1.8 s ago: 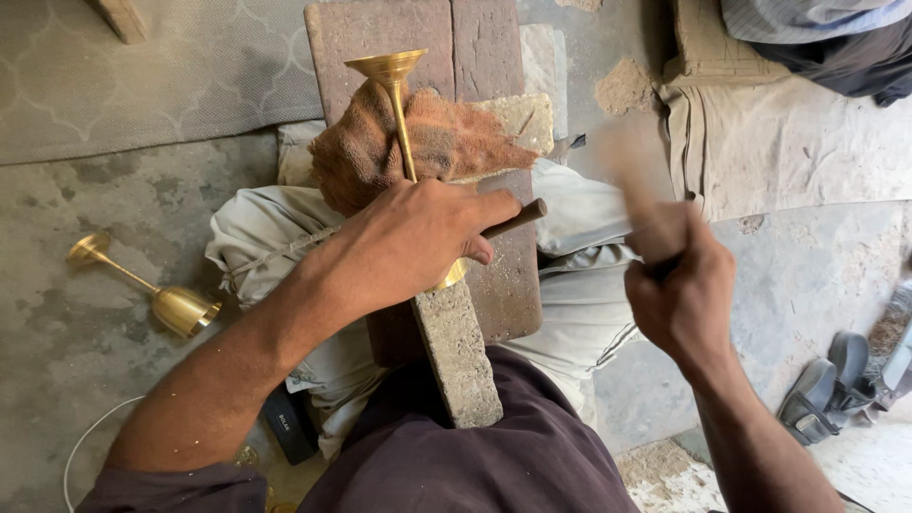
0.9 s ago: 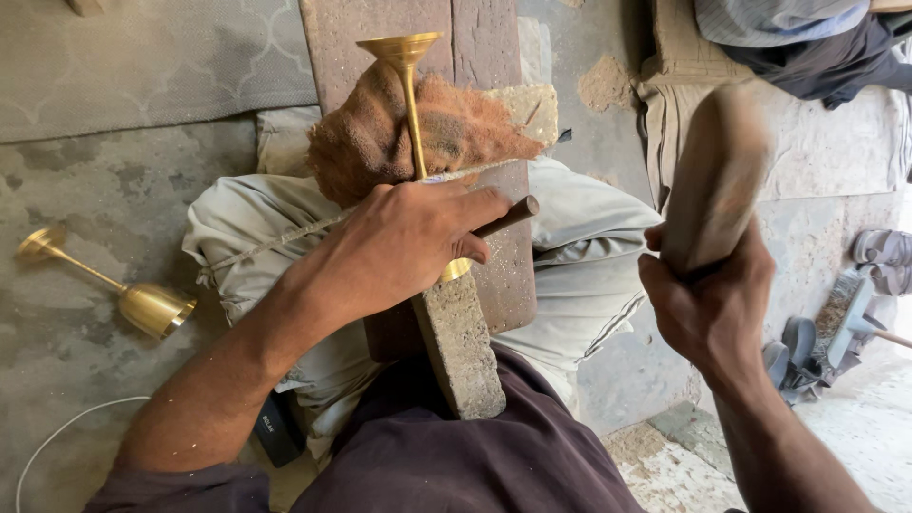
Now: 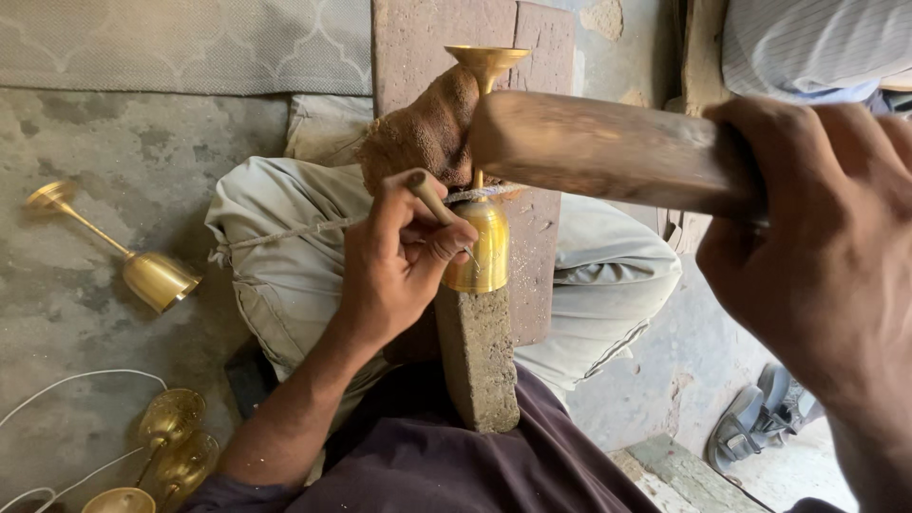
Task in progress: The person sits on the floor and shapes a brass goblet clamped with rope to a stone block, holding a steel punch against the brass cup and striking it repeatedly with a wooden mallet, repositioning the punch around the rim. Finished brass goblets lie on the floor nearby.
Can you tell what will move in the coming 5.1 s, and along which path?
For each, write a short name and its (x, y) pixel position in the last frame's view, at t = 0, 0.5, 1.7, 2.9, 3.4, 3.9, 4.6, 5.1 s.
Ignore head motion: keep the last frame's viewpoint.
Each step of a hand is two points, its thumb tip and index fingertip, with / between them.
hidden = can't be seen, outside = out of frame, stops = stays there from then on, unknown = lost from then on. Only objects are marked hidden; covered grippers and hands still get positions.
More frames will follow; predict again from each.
wooden mallet: (691, 165) (619, 99) (722, 319) (606, 139) (617, 100) (546, 116) (532, 140) (721, 193)
steel punch: (442, 212) (447, 212) (539, 297) (437, 223) (448, 218) (426, 226) (436, 247) (455, 183)
left hand: (471, 230)/(446, 193) (475, 231)/(452, 198) (510, 276)/(548, 282) (459, 240)/(443, 220) (469, 236)/(449, 219) (456, 241)/(435, 231) (461, 253)/(439, 246) (484, 208)/(460, 180)
right hand: (747, 178)/(736, 128) (690, 116)/(663, 44) (681, 288)/(736, 258) (633, 108)/(627, 98) (673, 96)/(649, 52) (604, 89)/(583, 57) (559, 101)/(550, 66) (756, 203)/(742, 141)

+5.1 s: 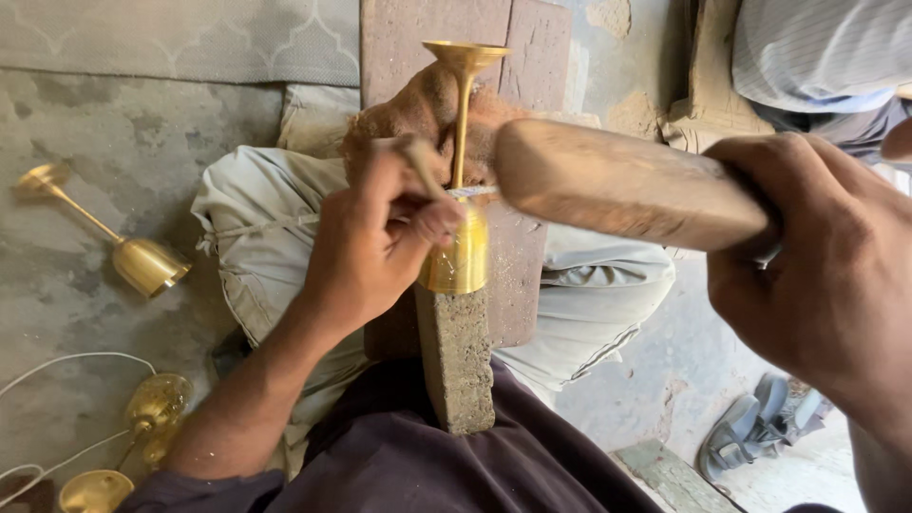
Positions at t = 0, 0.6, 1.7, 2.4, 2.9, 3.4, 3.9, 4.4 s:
wooden mallet: (698, 204) (753, 172) (638, 204) (641, 211) (630, 135) (502, 12) (555, 90) (602, 149)
steel punch: (430, 182) (515, 203) (485, 216) (469, 226) (393, 194) (388, 200) (405, 215) (419, 225)
left hand: (459, 209)/(436, 179) (507, 231)/(515, 189) (491, 245)/(473, 206) (473, 249)/(467, 214) (420, 207)/(395, 180) (416, 207)/(390, 194) (436, 226)/(410, 211) (445, 240)/(424, 224)
right hand: (734, 216)/(721, 151) (678, 244)/(706, 194) (659, 208)/(646, 170) (664, 213)/(656, 183) (670, 147)/(652, 93) (561, 44)/outside (566, 49)/(567, 44) (647, 154)/(628, 114)

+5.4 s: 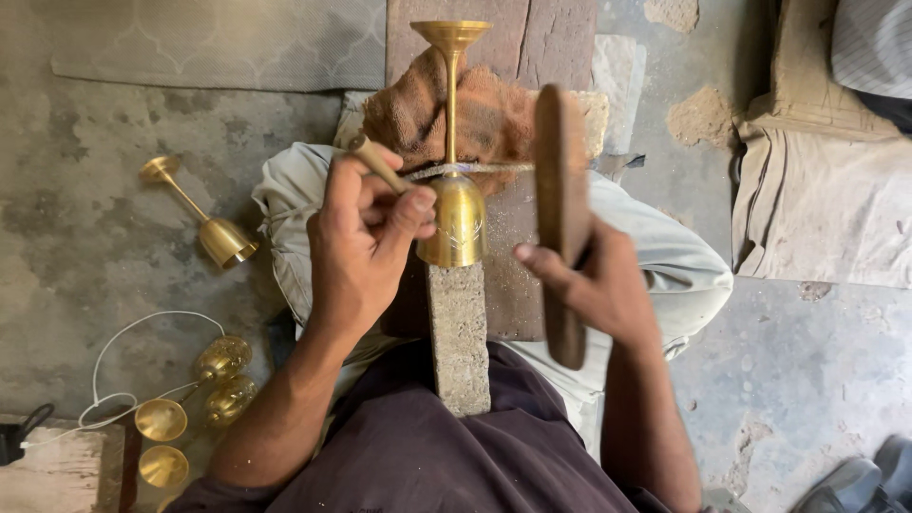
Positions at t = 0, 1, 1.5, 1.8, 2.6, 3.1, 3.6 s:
wooden mallet: (561, 228) (604, 98) (611, 97) (686, 147) (741, 160) (680, 208) (661, 224)
steel punch: (393, 178) (438, 175) (449, 182) (482, 179) (516, 170) (521, 181) (518, 185)
left hand: (428, 189)/(401, 167) (467, 186)/(435, 193) (477, 198)/(448, 179) (500, 205)/(476, 170) (514, 208)/(507, 162) (515, 209)/(532, 156) (512, 213)/(519, 173)
right hand: (524, 258)/(548, 241) (696, 81)/(642, 45) (689, 95)/(651, 60) (737, 158)/(713, 107) (684, 220)/(721, 163) (705, 232)/(700, 182) (677, 257)/(685, 207)

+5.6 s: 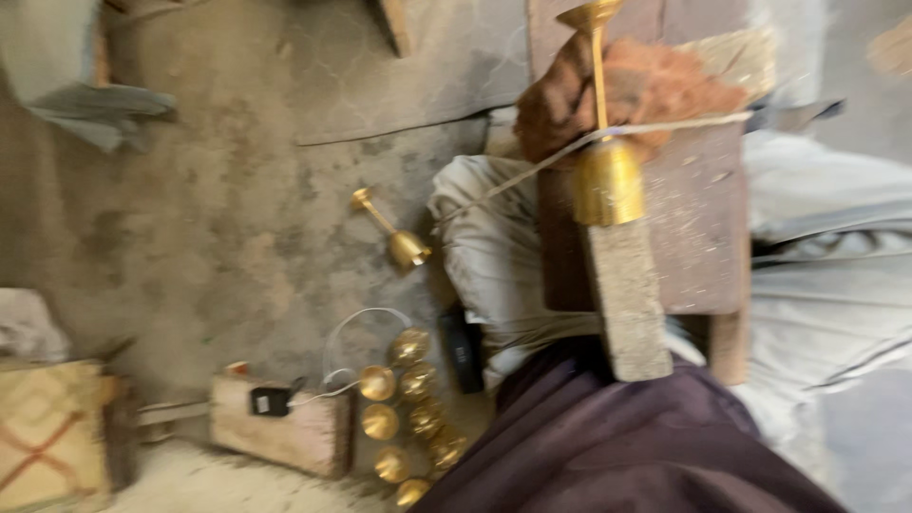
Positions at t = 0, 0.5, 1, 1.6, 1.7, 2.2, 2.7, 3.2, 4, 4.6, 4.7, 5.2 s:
wooden mallet: (728, 342) (728, 342) (728, 342) (728, 344) (728, 344) outside outside outside outside outside (861, 26) outside
steel punch: hidden hidden hidden (553, 238) (547, 224) (559, 137) (605, 132) (620, 144) (639, 98) (650, 121) (648, 126) (633, 127)

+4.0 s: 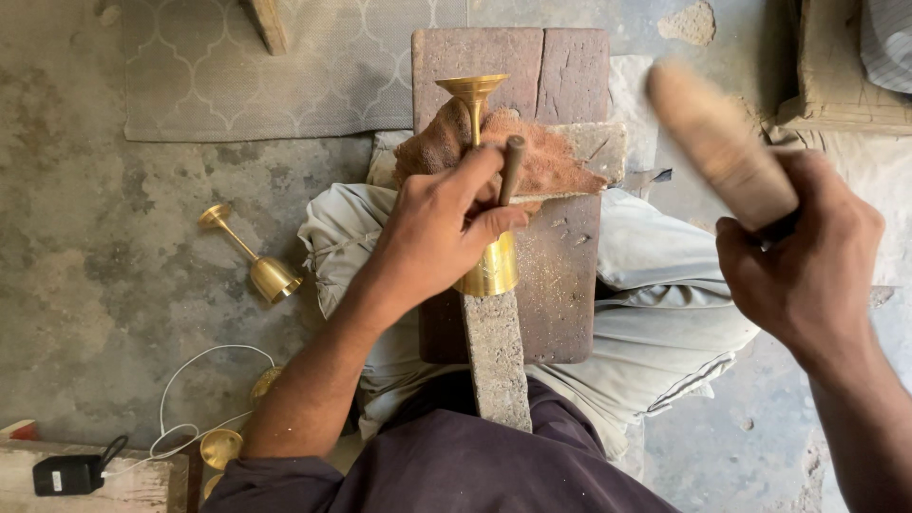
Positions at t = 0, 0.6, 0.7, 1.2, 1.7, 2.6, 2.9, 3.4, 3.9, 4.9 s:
wooden mallet: (748, 178) (733, 133) (681, 172) (762, 123) (722, 174) (661, 146) (678, 120) (672, 112) (653, 115) (622, 144)
steel punch: (509, 177) (518, 201) (516, 205) (503, 204) (496, 182) (531, 196) (524, 197) (521, 195) (519, 197) (514, 195)
left hand: (530, 226)/(513, 191) (527, 243)/(512, 199) (526, 243)/(505, 205) (519, 239)/(492, 206) (522, 222)/(497, 193) (535, 233)/(518, 196) (534, 236)/(516, 204) (531, 233)/(508, 204) (529, 233)/(504, 207) (523, 230)/(497, 204)
right hand: (736, 213)/(757, 168) (728, 190)/(744, 146) (728, 184)/(735, 141) (710, 179)/(749, 119) (757, 184)/(773, 140) (665, 196)/(675, 148) (662, 187)/(663, 141) (655, 181)/(654, 139) (646, 180)/(645, 126) (646, 165)/(640, 125)

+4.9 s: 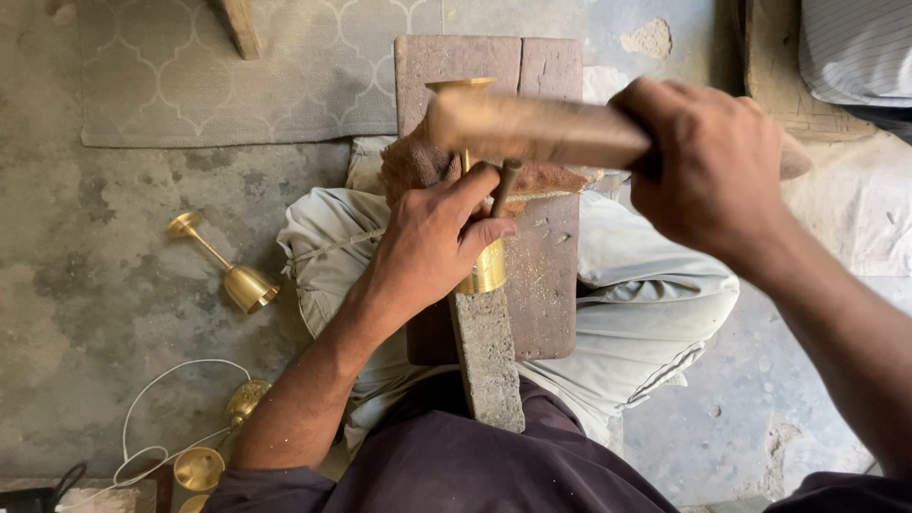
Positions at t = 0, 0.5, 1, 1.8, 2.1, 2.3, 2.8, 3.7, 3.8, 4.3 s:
wooden mallet: (613, 137) (623, 128) (608, 140) (613, 139) (619, 126) (597, 133) (595, 112) (620, 109) (620, 128) (713, 170)
steel punch: (503, 192) (496, 187) (492, 199) (481, 203) (478, 194) (474, 196) (470, 199) (468, 206) (470, 206) (492, 191)
left hand: (513, 227)/(488, 202) (509, 222)/(484, 193) (507, 228)/(480, 202) (500, 225)/(476, 199) (501, 224)/(476, 201) (497, 226)/(471, 204) (495, 227)/(467, 211) (492, 229)/(466, 209) (493, 230)/(468, 206) (506, 225)/(496, 174)
right hand: (628, 162)/(621, 124) (632, 145)/(628, 115) (619, 152)/(618, 119) (635, 149)/(626, 110) (634, 140)/(630, 104) (631, 143)/(624, 113) (636, 141)/(630, 103) (637, 137)/(633, 109) (657, 144)/(649, 113) (739, 221)/(737, 123)

